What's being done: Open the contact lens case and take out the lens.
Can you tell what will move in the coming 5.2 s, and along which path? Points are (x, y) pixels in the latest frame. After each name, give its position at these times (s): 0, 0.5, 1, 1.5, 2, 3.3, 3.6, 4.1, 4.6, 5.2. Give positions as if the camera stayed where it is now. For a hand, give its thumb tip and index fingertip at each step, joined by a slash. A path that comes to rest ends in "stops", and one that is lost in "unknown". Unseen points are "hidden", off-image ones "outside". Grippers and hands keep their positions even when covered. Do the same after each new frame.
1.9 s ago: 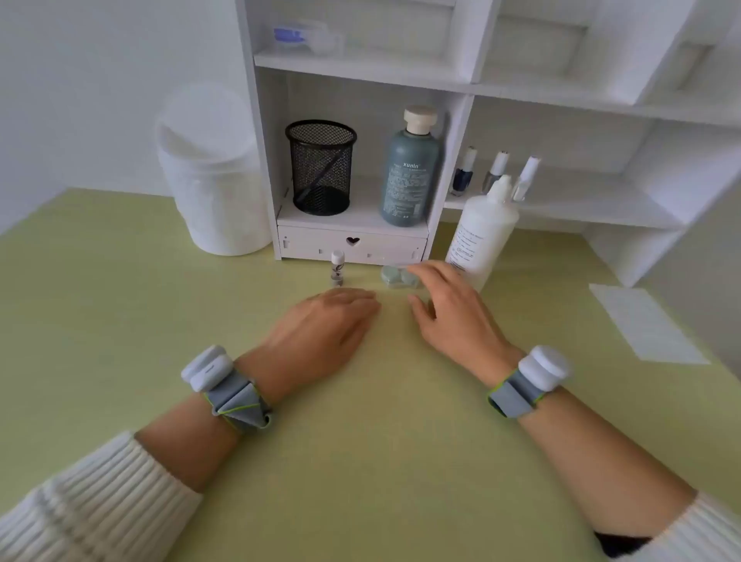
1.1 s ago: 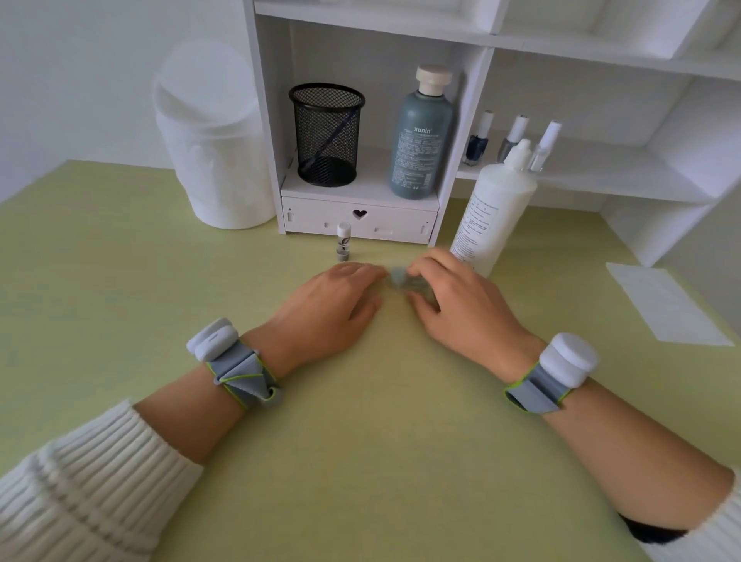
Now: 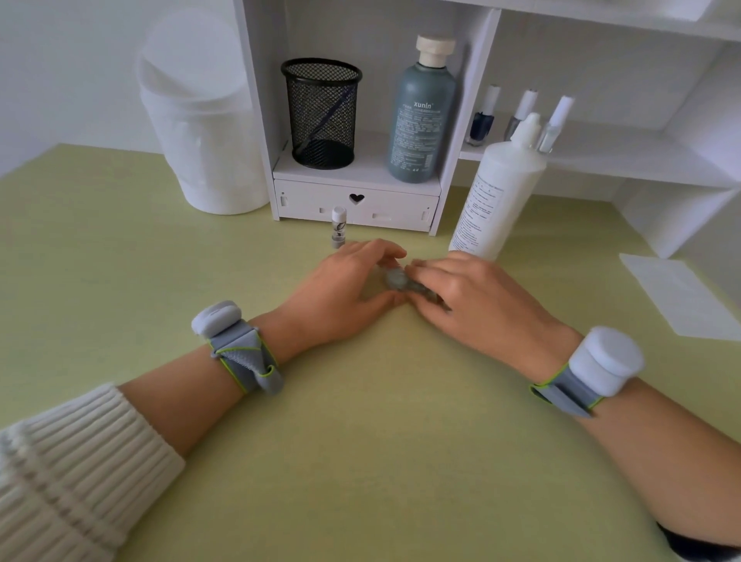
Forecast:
clear hinged plastic box: (406, 283) (405, 284) (409, 289) (405, 289) (404, 282) (406, 251) stops
translucent twin-well lens case: (405, 284) (404, 286) (408, 292) (405, 291) (402, 287) (412, 301) (411, 301) (413, 308) (409, 316) (405, 328)
green lens case cap: (395, 278) (396, 279) (396, 284) (394, 284) (392, 282) (400, 297) (399, 297) (398, 304) (396, 310) (394, 322)
green lens case cap: (420, 284) (420, 288) (419, 293) (417, 291) (414, 285) (425, 298) (424, 298) (423, 305) (421, 311) (417, 321)
left hand: (407, 293)/(402, 252) (400, 294)/(399, 257) (396, 300)/(394, 242) (394, 298)/(400, 255) (395, 297)/(397, 253) (400, 255)/(395, 223) (398, 255)/(387, 228) (410, 292)/(409, 270) (404, 322)/(404, 300) (399, 338)/(400, 317)
right hand: (417, 292)/(417, 277) (412, 286)/(415, 285) (427, 247)/(436, 250) (423, 263)/(436, 250) (401, 286)/(425, 280) (413, 299)/(435, 295) (414, 297)/(436, 293) (409, 316)/(426, 300) (409, 332)/(424, 308) (404, 339)/(421, 320)

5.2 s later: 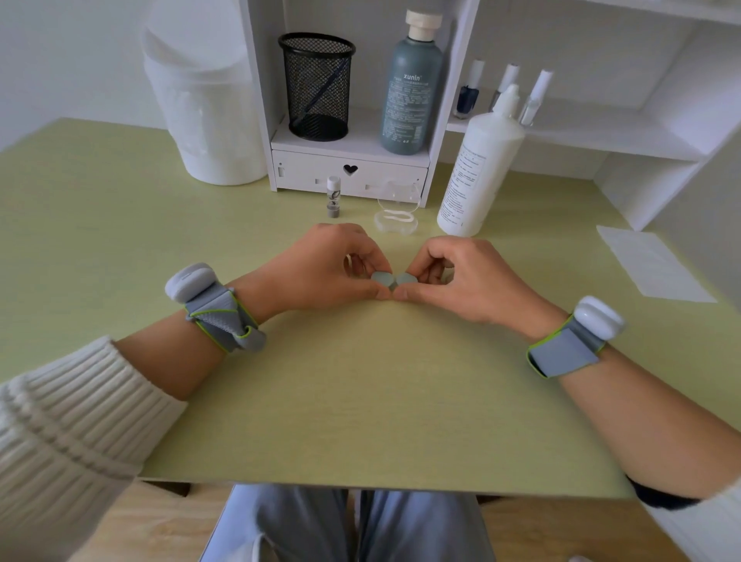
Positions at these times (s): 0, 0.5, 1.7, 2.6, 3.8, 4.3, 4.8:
green lens case cap: (405, 279) (405, 283) (406, 281) (404, 256) stops
right hand: (393, 294)/(409, 279) (397, 302)/(400, 267) (389, 295)/(404, 268) (402, 259)/(410, 248) (406, 293)/(402, 276) stops

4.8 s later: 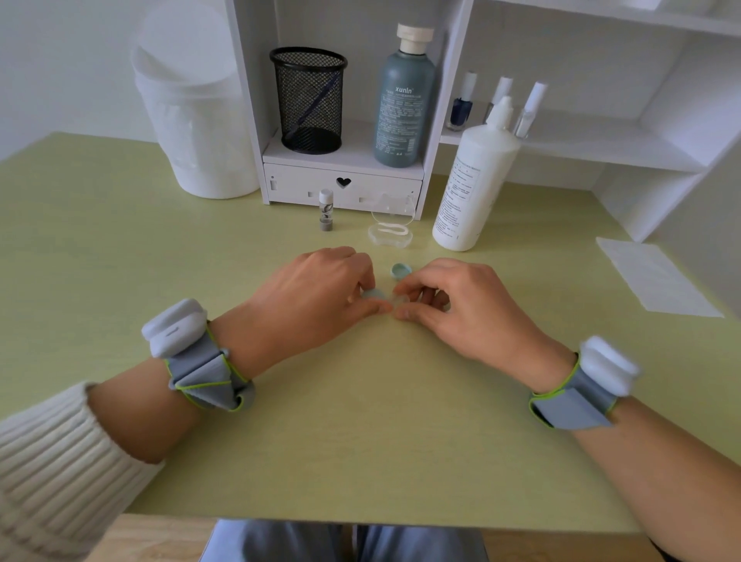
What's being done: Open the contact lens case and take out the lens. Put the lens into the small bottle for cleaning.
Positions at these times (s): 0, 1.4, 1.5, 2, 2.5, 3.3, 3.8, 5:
green lens case cap: (374, 294) (375, 296) (373, 293) (369, 250) (379, 261) stops
small clear cleaning bottle: (326, 217) (326, 217) (326, 217) (326, 217) (326, 217) (326, 217) (326, 212) (361, 229)
small white cap with lens holder: (326, 197) (326, 197) (326, 197) (326, 197) (326, 197) (326, 197) (326, 197) (366, 214)
dark-rimmed contact lens: (326, 209) (326, 209) (326, 209) (326, 209) (326, 209) (326, 209) (327, 209) (366, 226)
left hand: (390, 301)/(368, 286) (375, 311)/(394, 271) (376, 305)/(395, 271) (379, 256)/(373, 245) (379, 265)/(373, 257) (343, 221)/(310, 193) (338, 217)/(322, 197) (377, 239)/(352, 229)
right hand: (398, 309)/(396, 293) (397, 312)/(396, 294) (398, 311)/(397, 293) (396, 312)/(396, 293) (396, 312)/(397, 294) (396, 312)/(395, 293) (391, 314)/(395, 292) (365, 193)/(372, 210)

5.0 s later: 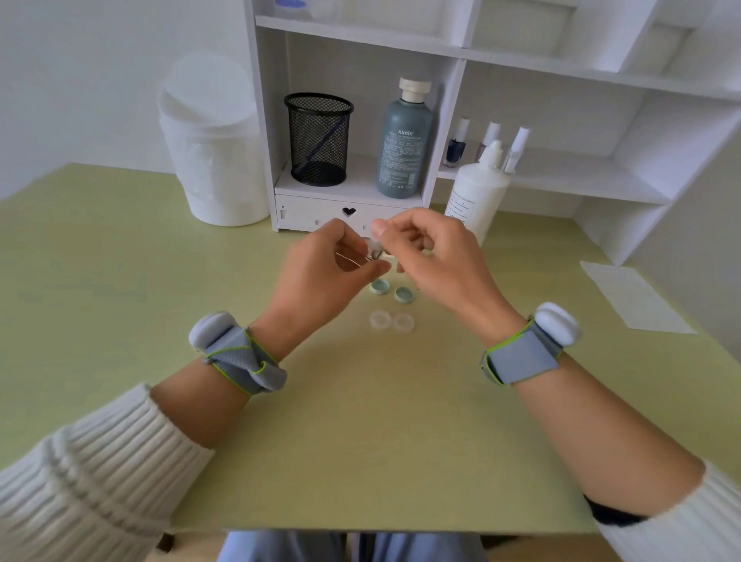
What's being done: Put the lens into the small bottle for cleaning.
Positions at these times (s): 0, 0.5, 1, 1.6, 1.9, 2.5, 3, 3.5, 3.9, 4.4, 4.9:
small clear cleaning bottle: (373, 256) hidden hidden (393, 271) (393, 274) (392, 274) (392, 274) (389, 278) (389, 272) stops
small white cap with lens holder: (376, 242) (379, 247) (392, 251) (396, 252) (395, 257) (395, 257) (398, 258) (394, 261) (397, 254) (399, 250) (402, 248)
dark-rimmed contact lens: (375, 253) hidden hidden (395, 266) (395, 268) (394, 269) (395, 269) (393, 268) (392, 266) (392, 263) (394, 259)
left hand: (386, 264)/(362, 255) (400, 279)/(386, 265) (402, 280)/(395, 268) (402, 287)/(390, 271) (404, 290)/(386, 274) (407, 293)/(380, 274) (405, 295)/(379, 276) (405, 294)/(376, 275) stops
right hand: (377, 224)/(382, 238) (378, 247)/(392, 249) (395, 249)/(390, 243) (397, 251)/(395, 248) (394, 250)/(399, 249) (393, 247)/(400, 250) (402, 248)/(398, 247) (391, 257)/(393, 243) (400, 250)/(395, 247) (404, 248)/(398, 247) (406, 244)/(401, 243)

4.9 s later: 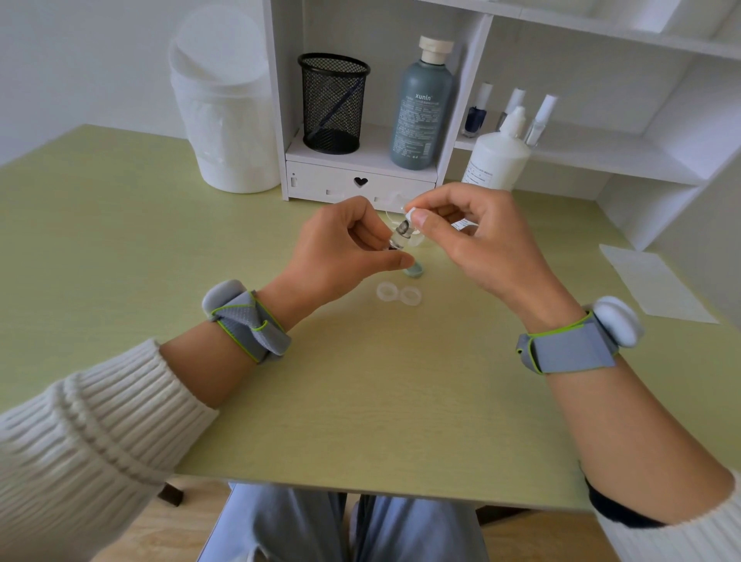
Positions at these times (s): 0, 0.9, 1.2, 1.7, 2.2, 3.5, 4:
small clear cleaning bottle: (398, 239) (397, 237) (392, 228) (351, 227) (347, 228) (349, 219) (349, 219)
small white cap with lens holder: (412, 216) (418, 208) (421, 204) (424, 201) (426, 201) (403, 197) (398, 197)
dark-rimmed contact lens: (403, 227) (408, 216) (407, 205) (410, 198) (412, 196) (398, 189) (395, 192)
left hand: (412, 262)/(382, 241) (409, 262)/(383, 241) (402, 252)/(378, 234) (358, 244)/(349, 228) (353, 244)/(342, 228) (404, 212)/(396, 178) (401, 212)/(392, 189)
right hand: (417, 213)/(411, 212) (424, 206)/(417, 204) (427, 205)/(423, 201) (430, 204)/(427, 197) (430, 203)/(432, 195) (417, 208)/(397, 210) (417, 205)/(400, 203)

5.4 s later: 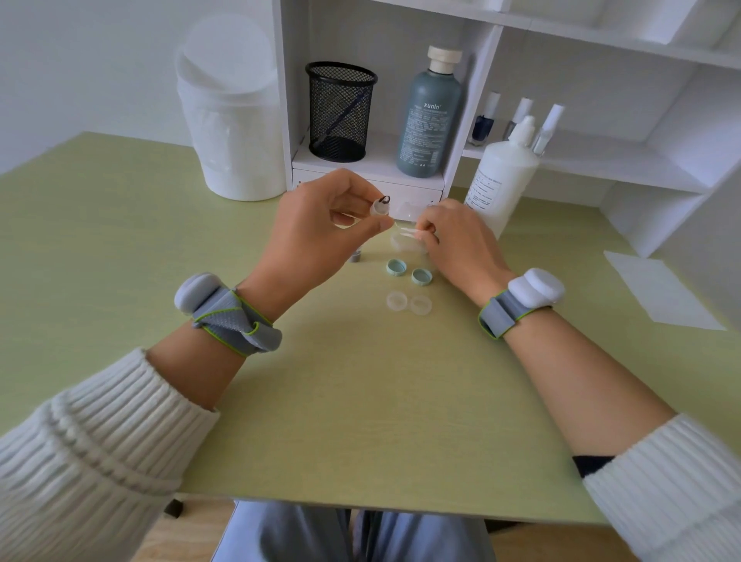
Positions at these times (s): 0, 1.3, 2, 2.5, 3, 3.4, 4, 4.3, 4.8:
small white cap with lens holder: (380, 207) (388, 219) (390, 221) (391, 223) (391, 223) (394, 223) stops
dark-rimmed contact lens: (384, 200) (392, 209) (395, 213) (397, 215) (399, 215) (400, 215) (404, 217) (405, 216) (410, 213)
small white tweezers: (412, 234) (433, 211) (426, 214) (425, 216) (427, 215) (430, 214) (433, 213) (435, 212) (440, 210)
left hand: (390, 219)/(376, 205) (401, 232)/(381, 217) (403, 236)/(383, 219) (401, 238)/(383, 221) (402, 239)/(386, 221) (402, 239)/(391, 221) (402, 238)/(394, 223) stops
right hand: (429, 228)/(424, 235) (429, 215)/(431, 209) (427, 220)/(427, 209) (426, 222)/(425, 211) (428, 221)/(427, 210) (429, 221)/(429, 210) (432, 219)/(430, 211) (434, 218)/(432, 211) (439, 213)/(436, 207)

